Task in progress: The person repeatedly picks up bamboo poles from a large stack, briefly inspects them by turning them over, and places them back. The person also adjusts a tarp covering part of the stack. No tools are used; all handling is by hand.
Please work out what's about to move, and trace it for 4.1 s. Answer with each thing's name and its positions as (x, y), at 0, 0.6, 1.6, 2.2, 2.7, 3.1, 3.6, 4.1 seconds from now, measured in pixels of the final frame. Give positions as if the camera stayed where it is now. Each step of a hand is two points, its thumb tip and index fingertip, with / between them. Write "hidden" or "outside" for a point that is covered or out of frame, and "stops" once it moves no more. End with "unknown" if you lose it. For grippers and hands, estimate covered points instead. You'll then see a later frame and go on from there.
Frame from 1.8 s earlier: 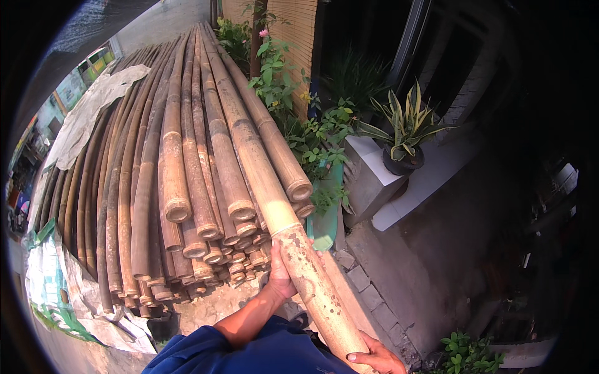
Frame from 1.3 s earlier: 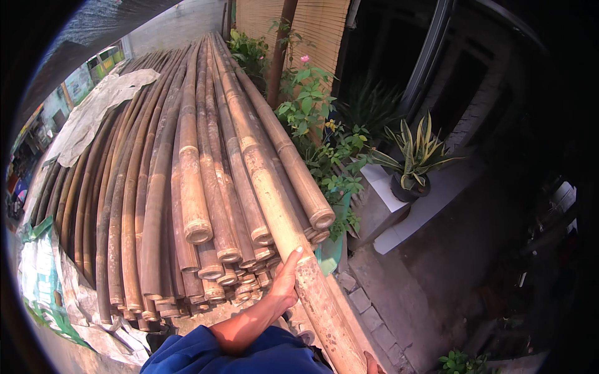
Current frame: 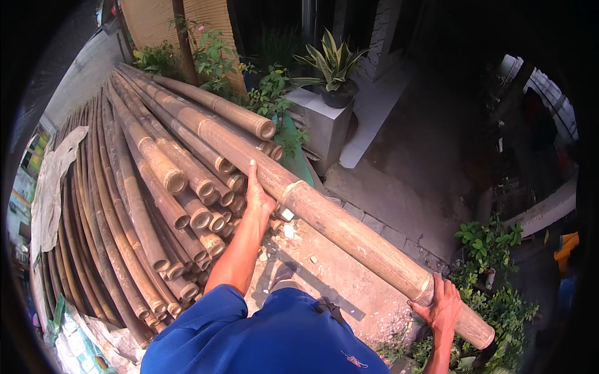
thick speckled bamboo pole: (273, 180) (360, 241) (395, 267) (362, 250) (279, 194) (259, 172) (242, 157) (233, 152)
left hand: (255, 164)/(272, 167) (327, 222)/(345, 225) (261, 162)/(266, 161) (254, 169)/(281, 173) (261, 174)/(276, 179) (262, 175)/(288, 178) (266, 176)/(287, 179) (260, 173)/(281, 176)
right hand: (411, 306)/(437, 275) (387, 292)/(414, 260) (428, 313)/(459, 298) (464, 324)/(459, 314) (457, 319)/(449, 307) (463, 322)/(457, 301) (458, 296)/(449, 277) (452, 280)/(440, 263)

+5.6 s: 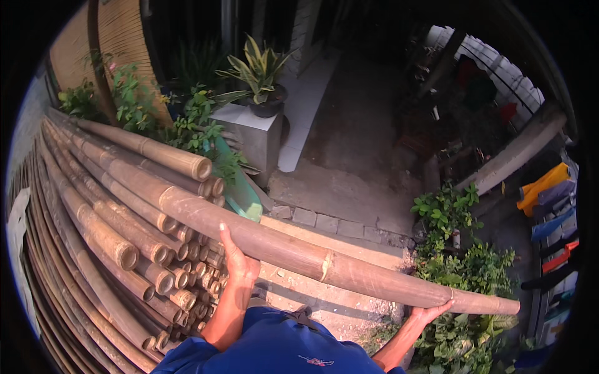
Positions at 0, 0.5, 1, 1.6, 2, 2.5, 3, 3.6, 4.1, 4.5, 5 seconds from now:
thick speckled bamboo pole: (257, 241) (391, 287) (388, 286) (383, 281) (372, 278) (365, 280) (344, 277) (322, 280) (228, 239) (197, 223) (168, 207)
left hand: (219, 227)/(235, 220) (212, 211)/(221, 207) (207, 200)/(216, 198) (212, 207)/(223, 205) (225, 230)/(250, 215) (201, 208)/(216, 208) (196, 206)/(209, 206) (198, 225)/(212, 216) (229, 241)/(241, 233) (235, 245)/(247, 237) (207, 228)/(182, 236)
right hand: (454, 300)/(441, 286) (441, 306)/(431, 288) (435, 295)/(422, 285) (464, 302)/(454, 287) (425, 297)/(411, 285) (482, 303)/(475, 298) (474, 295)/(461, 298) (440, 304)/(442, 297) (456, 299)/(445, 292) (458, 279)/(443, 272) (412, 267)/(393, 262)

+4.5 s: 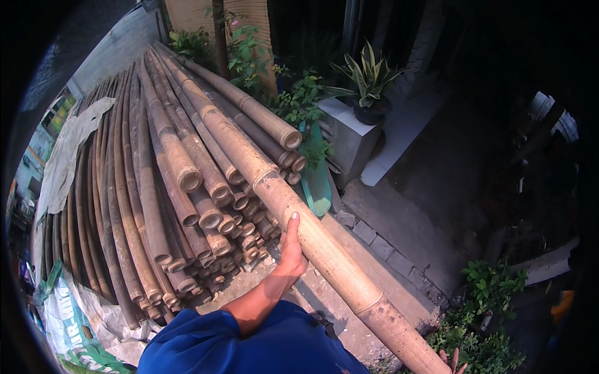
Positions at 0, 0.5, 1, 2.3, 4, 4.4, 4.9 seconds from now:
thick speckled bamboo pole: (267, 182) (247, 158) (229, 131) (228, 114) (208, 133) (210, 122) (217, 112)
left hand: (292, 215)/(305, 215) (274, 190)/(248, 188) (287, 195)/(260, 174) (280, 129)/(269, 120) (251, 130)/(241, 130) (258, 130)/(245, 124) (260, 132)/(249, 124)
right hand: (468, 352)/(459, 339) (436, 317)/(422, 304) (378, 262)/(364, 253) (268, 155)/(282, 139) (277, 168)/(279, 173) (315, 186)/(315, 192) (365, 258)/(364, 263)

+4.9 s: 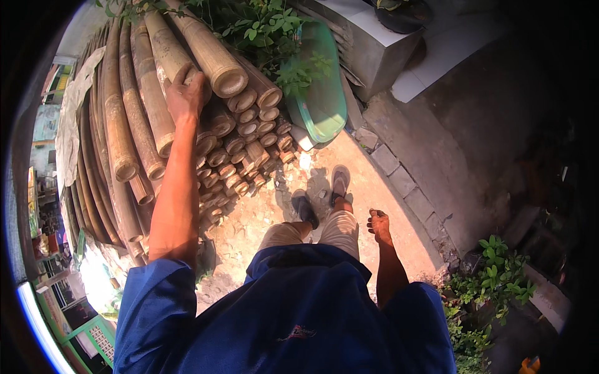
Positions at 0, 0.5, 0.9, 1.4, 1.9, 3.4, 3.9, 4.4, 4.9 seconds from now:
crumpled white woven tarp: (151, 276) (151, 276) (151, 276) (151, 276) (151, 276) (140, 269) (138, 263) (138, 264) (144, 270)
left hand: (197, 73)/(186, 64) (292, 199)/(265, 177) (278, 313)/(281, 313) (293, 332)/(298, 328) (282, 340)/(286, 337) (191, 348)/(198, 346) (191, 347)/(197, 344) (184, 336)/(188, 334) (180, 340)/(186, 339)
right hand: (369, 208)/(368, 211) (394, 235)/(392, 237) (405, 204)/(406, 205) (298, 241)/(301, 238) (280, 259)/(283, 255) (159, 292)/(158, 273) (159, 286)/(153, 270) (156, 282)/(162, 270) (173, 271)/(186, 264)

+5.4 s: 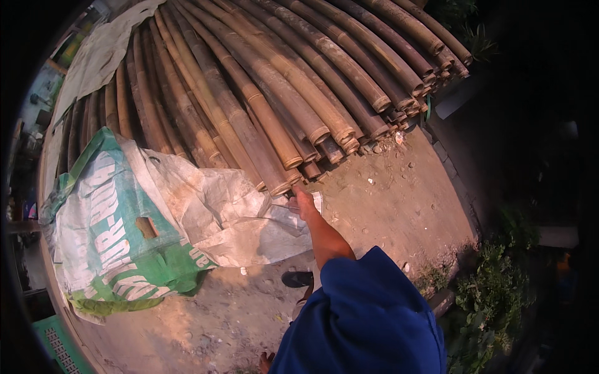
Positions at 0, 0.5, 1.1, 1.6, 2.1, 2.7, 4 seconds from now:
crumpled white woven tarp: (229, 210) (214, 205) stops
slender orange-brown bamboo pole: (248, 93) (249, 92) (236, 77) (225, 68) (208, 67) (199, 87) (209, 80)
left hand: (259, 350)/(262, 350) (260, 330)/(259, 330) (288, 327)/(290, 326) (285, 324)/(287, 323) (282, 318)/(285, 317) (281, 323)/(284, 321) (279, 323)/(283, 322)
right hand: (293, 184)/(293, 190) (300, 158)/(292, 172) (302, 156)/(293, 170) (297, 154)/(290, 163) (271, 159)/(277, 166) (248, 183)/(257, 169) (252, 154)/(256, 162)

